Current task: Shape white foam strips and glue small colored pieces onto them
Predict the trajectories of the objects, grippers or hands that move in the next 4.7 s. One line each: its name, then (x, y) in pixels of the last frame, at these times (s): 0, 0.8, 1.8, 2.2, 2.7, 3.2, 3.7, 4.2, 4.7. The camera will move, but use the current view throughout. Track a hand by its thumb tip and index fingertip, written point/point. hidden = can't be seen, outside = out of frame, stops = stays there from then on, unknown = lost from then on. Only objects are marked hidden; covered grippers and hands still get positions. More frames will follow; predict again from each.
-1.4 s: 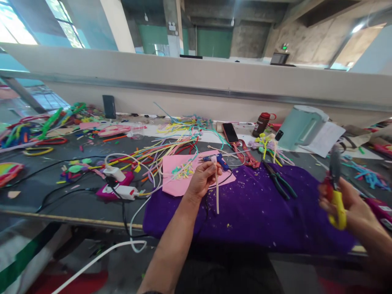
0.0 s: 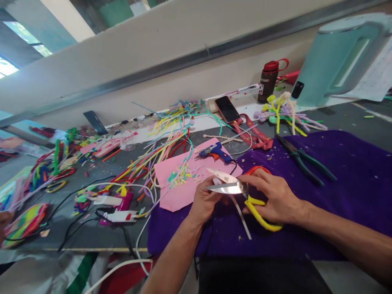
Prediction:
right hand: (246, 208)/(239, 180) (245, 211)/(238, 182) (245, 209)/(237, 184) (247, 207)/(238, 184) (245, 211)/(237, 184) (247, 208)/(236, 186) (247, 208)/(237, 186) stops

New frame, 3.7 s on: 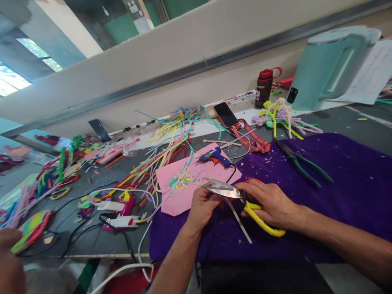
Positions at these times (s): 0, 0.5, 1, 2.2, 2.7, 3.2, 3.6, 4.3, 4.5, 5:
white fuzzy strip: (237, 216) (237, 216) (237, 216) (229, 211) (231, 216) (228, 221) stops

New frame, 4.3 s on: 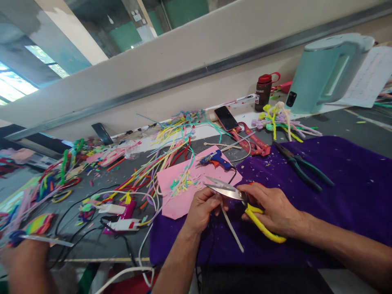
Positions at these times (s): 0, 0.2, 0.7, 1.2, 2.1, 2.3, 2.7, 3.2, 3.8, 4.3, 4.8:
left hand: (222, 195)/(226, 198) (221, 196)/(225, 201) (222, 196)/(226, 201) (222, 198)/(226, 204) (221, 197)/(226, 202) (221, 198)/(224, 203) (223, 199)/(224, 207) (222, 199)/(225, 205) (222, 199)/(225, 206) (222, 199)/(226, 203) (222, 199)/(226, 201)

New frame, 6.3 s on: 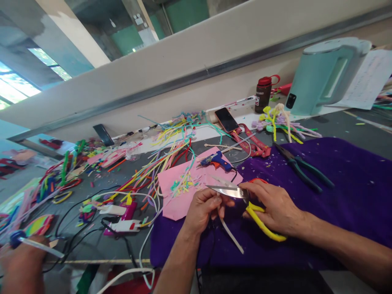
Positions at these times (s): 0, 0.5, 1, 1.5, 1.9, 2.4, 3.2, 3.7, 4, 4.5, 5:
scissors with yellow and red handles: (246, 199) (247, 198) (246, 200) (246, 200) (251, 191) (249, 193) (249, 197) (249, 197) (248, 198) (246, 201) (245, 202)
white fuzzy strip: (225, 226) (223, 223) (223, 224) (224, 224) (220, 214) (233, 223) (233, 235) (227, 220) (226, 219) (231, 223) (238, 219)
left hand: (221, 198)/(226, 200) (220, 198)/(225, 201) (220, 197)/(226, 200) (220, 197)/(224, 199) (213, 194)/(220, 196) (215, 194)/(224, 197) (214, 193)/(223, 200) (220, 198)/(224, 200) (220, 197)/(224, 199) (220, 195)/(223, 199) (224, 197)/(230, 200)
right hand: (245, 214)/(240, 188) (247, 210)/(242, 188) (245, 215)/(240, 190) (246, 212)/(240, 189) (250, 205)/(244, 184) (248, 207)/(244, 184) (248, 210)/(242, 187) (249, 210)/(242, 187) (248, 210)/(241, 187) (246, 215)/(240, 190) (245, 214)/(239, 189)

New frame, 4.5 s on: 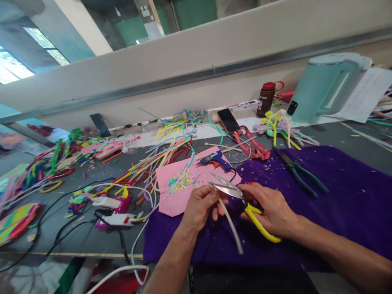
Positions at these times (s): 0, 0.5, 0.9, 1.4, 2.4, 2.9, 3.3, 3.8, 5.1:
scissors with yellow and red handles: (245, 201) (244, 202) (244, 202) (243, 202) (247, 197) (252, 188) (249, 193) (248, 196) (245, 202)
white fuzzy strip: (230, 221) (238, 217) (238, 217) (237, 216) (229, 228) (229, 223) (228, 220) (227, 224) (228, 224)
right hand: (244, 214)/(240, 190) (244, 214)/(239, 189) (244, 212)/(239, 189) (245, 211)/(239, 191) (247, 211)/(242, 187) (249, 201)/(246, 180) (247, 207)/(243, 184) (248, 209)/(241, 188) (244, 215)/(239, 191)

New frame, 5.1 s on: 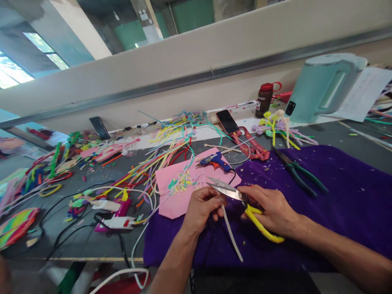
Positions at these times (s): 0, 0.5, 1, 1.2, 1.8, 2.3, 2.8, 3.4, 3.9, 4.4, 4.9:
scissors with yellow and red handles: (245, 203) (251, 193) (246, 200) (246, 201) (246, 202) (246, 202) (248, 196) (245, 190) (251, 186) (314, 165) (333, 172)
white fuzzy strip: (228, 225) (226, 227) (225, 222) (222, 223) (219, 222) (219, 223) (218, 219) (229, 224) (219, 220) (222, 220) (227, 226)
left hand: (225, 197)/(222, 200) (223, 196)/(223, 198) (222, 197)/(224, 199) (221, 198)/(223, 200) (220, 199)/(222, 202) (220, 198)/(223, 201) (218, 194)/(223, 199) (228, 197)/(231, 200) (211, 185)/(213, 185) (218, 188)/(221, 188) (222, 192)/(226, 193)
right hand: (244, 216)/(238, 191) (249, 206)/(244, 184) (247, 215)/(239, 191) (246, 216)/(239, 192) (245, 218)/(239, 191) (245, 216)/(240, 191) (248, 209)/(241, 188) (246, 201)/(243, 182) (250, 198)/(250, 177) (318, 173)/(323, 157) (336, 181)/(339, 170)

